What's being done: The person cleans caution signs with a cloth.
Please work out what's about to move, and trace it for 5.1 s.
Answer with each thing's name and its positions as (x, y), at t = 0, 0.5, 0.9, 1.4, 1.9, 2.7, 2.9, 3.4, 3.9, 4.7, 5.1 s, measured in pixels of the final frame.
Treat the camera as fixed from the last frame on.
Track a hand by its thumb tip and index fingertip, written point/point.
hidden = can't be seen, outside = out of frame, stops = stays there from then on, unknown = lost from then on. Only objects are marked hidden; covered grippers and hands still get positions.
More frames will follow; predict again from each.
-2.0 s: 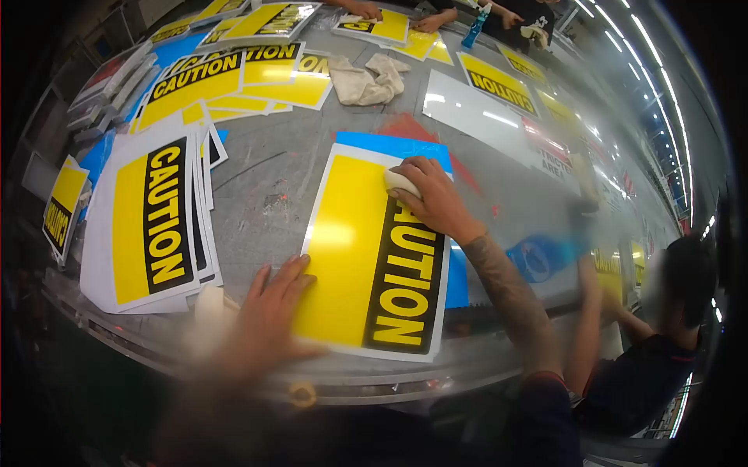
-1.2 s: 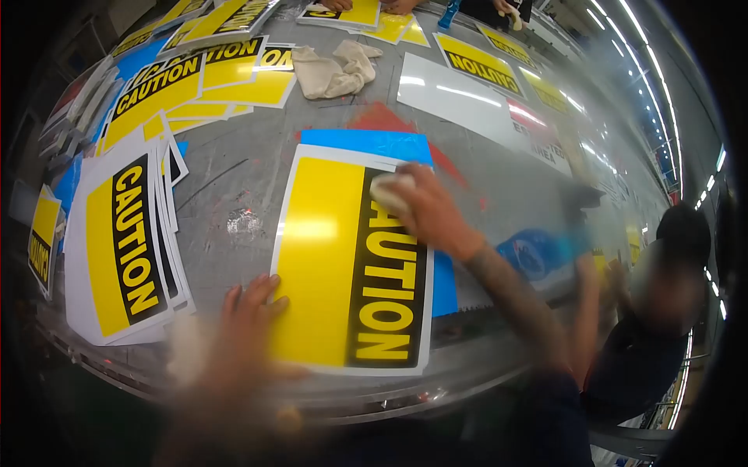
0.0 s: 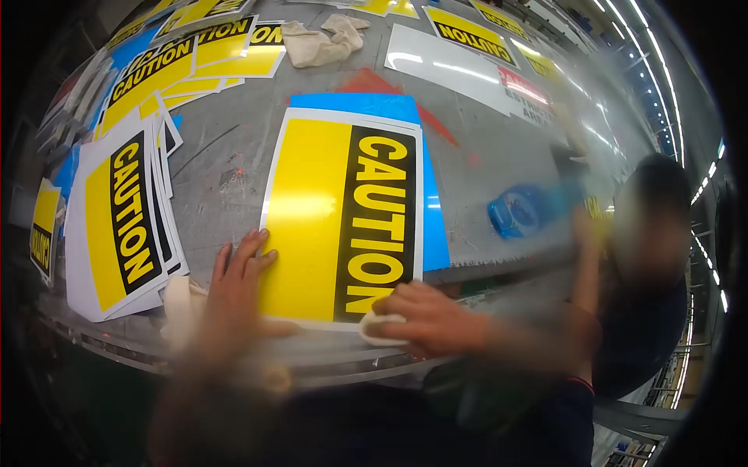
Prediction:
small white wiping cloth: (381, 328) (350, 316) (358, 237) (340, 238) (348, 212) (343, 224) (344, 219) (350, 210) (354, 215) (280, 276) (279, 223)
left hand: (292, 330)/(271, 254) (291, 326)/(271, 254) (293, 324)/(272, 254) (289, 335)/(274, 255) (279, 344)/(265, 254) (270, 334)/(266, 252) (270, 331)/(266, 251) (277, 327)/(277, 251) (284, 329)/(260, 242) (283, 328)/(249, 236) (283, 329)/(251, 236)
right hand: (396, 329)/(369, 319) (361, 328)/(337, 323) (366, 251)/(345, 233) (332, 258)/(323, 240) (334, 246)/(333, 224) (332, 245)/(331, 221) (332, 247)/(332, 222) (332, 248)/(331, 226) (348, 232)/(340, 213) (298, 300)/(269, 292) (294, 248)/(271, 228)

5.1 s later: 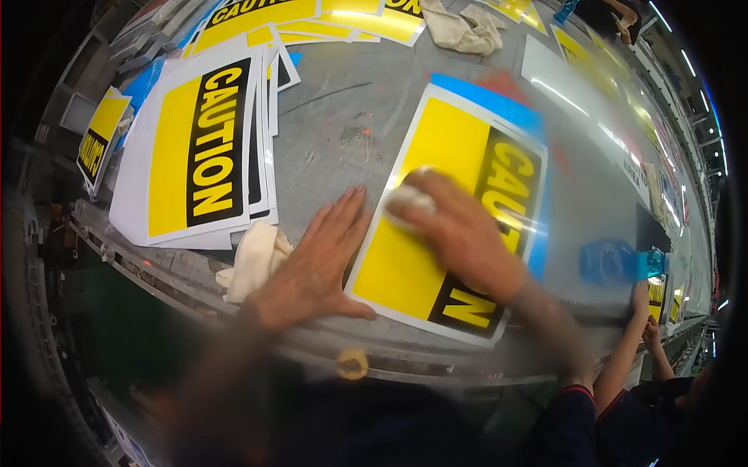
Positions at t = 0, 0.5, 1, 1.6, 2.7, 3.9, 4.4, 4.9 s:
small white wiping cloth: (410, 203) (399, 208) (437, 89) (477, 198) (482, 255) (506, 322) (537, 217) (504, 250)
right hand: (418, 234)/(401, 206) (415, 228)/(386, 215) (442, 113)/(425, 96) (478, 222)/(464, 200) (478, 278)/(467, 260) (508, 344)/(488, 337) (538, 235)/(525, 214) (499, 270)/(493, 252)

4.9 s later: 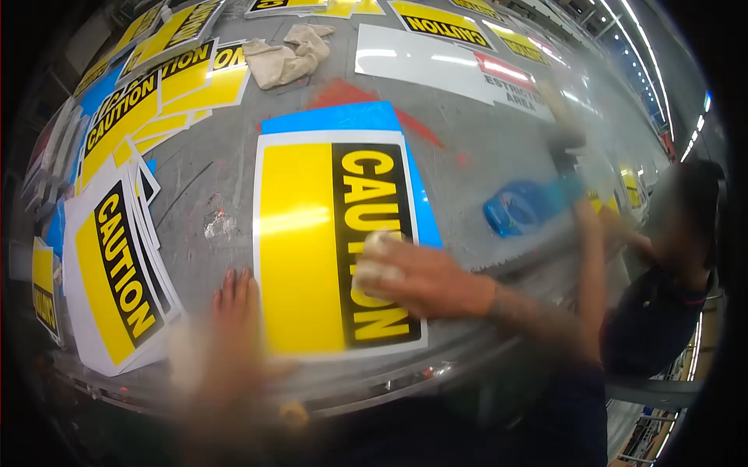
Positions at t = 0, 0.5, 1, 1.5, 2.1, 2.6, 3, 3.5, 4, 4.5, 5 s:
small white wiping cloth: (376, 264) (386, 159) (326, 190) (310, 167) (315, 163) (291, 211) (273, 216) (269, 214) (276, 324) (354, 249) (374, 240)
left hand: (292, 365)/(252, 281) (293, 368)/(251, 286) (299, 369)/(254, 290) (302, 370)/(251, 287) (275, 334)/(253, 284) (298, 367)/(254, 283) (299, 363)/(252, 283) (296, 361)/(235, 280) (291, 360)/(230, 278) (289, 371)/(246, 296) (286, 350)/(251, 279)
right hand: (384, 284)/(362, 273) (385, 175)/(374, 162) (335, 211)/(317, 201) (311, 189)/(300, 173) (313, 194)/(303, 174) (303, 239)/(283, 229) (280, 240)/(266, 227) (272, 236)/(257, 219) (299, 357)/(268, 353) (366, 290)/(340, 274) (362, 347)/(343, 347)

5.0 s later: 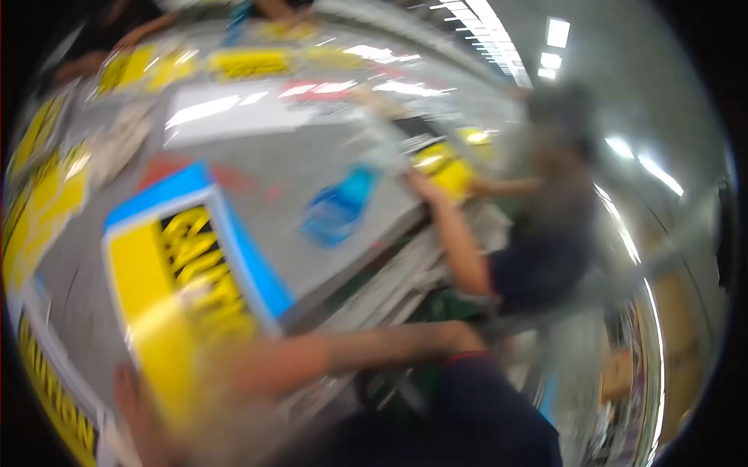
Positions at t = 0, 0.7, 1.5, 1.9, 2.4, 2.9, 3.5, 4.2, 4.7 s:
small white wiping cloth: (207, 297) (225, 278) (183, 225) (166, 251) (169, 225) (230, 380) (197, 264) (191, 274) (250, 367)
left hand: (192, 420)/(135, 367) (204, 432)/(141, 370) stops
right hand: (242, 394)/(227, 399) (245, 296)/(224, 296) (184, 237)/(178, 228) (169, 277)/(160, 265) (180, 272)/(162, 266) (251, 385)/(238, 399) (213, 277)/(191, 267) (196, 290)/(179, 274) (277, 373)/(250, 392)

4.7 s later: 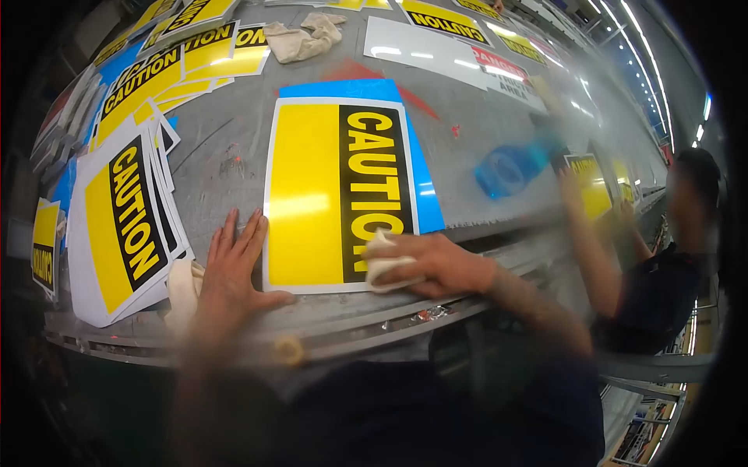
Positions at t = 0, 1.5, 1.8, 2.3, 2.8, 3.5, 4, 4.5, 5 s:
small white wiping cloth: (387, 260) (275, 242) (275, 217) (278, 104) (305, 153) (279, 166) (350, 127) (391, 119) (405, 261)
left hand: (285, 302)/(262, 218) (291, 303)/(259, 219) (284, 292)/(260, 223) (283, 299)/(256, 239) (287, 285)/(259, 220) (285, 292)/(262, 226) (285, 295)/(262, 226) (287, 294)/(262, 226) (278, 288)/(255, 220)
right hand: (407, 279)/(376, 282) (299, 267)/(271, 266) (296, 234)/(273, 232) (280, 121)/(270, 113) (315, 171)/(291, 164) (289, 173)/(272, 171) (355, 153)/(335, 131) (394, 137)/(375, 125) (414, 283)/(385, 259)

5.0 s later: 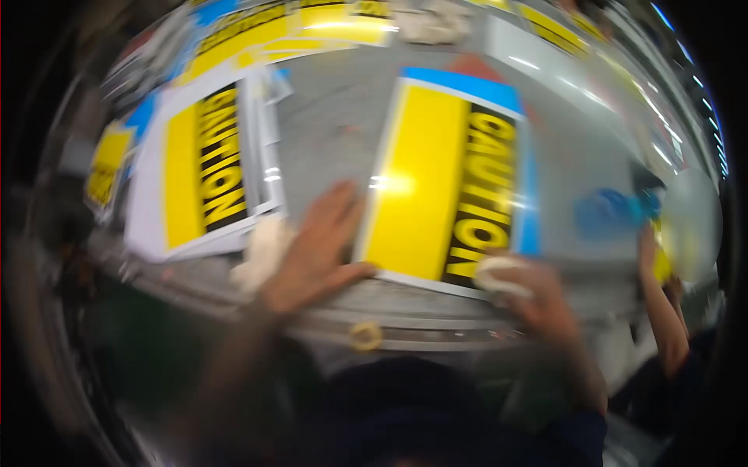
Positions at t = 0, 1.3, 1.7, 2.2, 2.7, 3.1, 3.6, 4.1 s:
small white wiping cloth: (501, 278) (516, 257) (516, 263) (510, 265) (514, 269) (520, 264) (520, 266) (528, 268)
yellow caution sign: (444, 184) (442, 187) (441, 186) (445, 176) (441, 168) (438, 174) (442, 168) (441, 167)
left hand: (367, 271)/(363, 197) (364, 280)/(357, 251) (354, 254)/(356, 239) (354, 248)/(342, 227) (342, 244)/(340, 221) (338, 246)/(342, 237) (336, 230)/(338, 222) (333, 238)/(327, 220)
right hand: (501, 301)/(485, 271) (508, 262)/(506, 235) (508, 267)/(506, 241) (504, 273)/(496, 242) (508, 273)/(498, 241) (518, 259)/(516, 228) (516, 266)/(515, 228) (530, 264)/(529, 227)

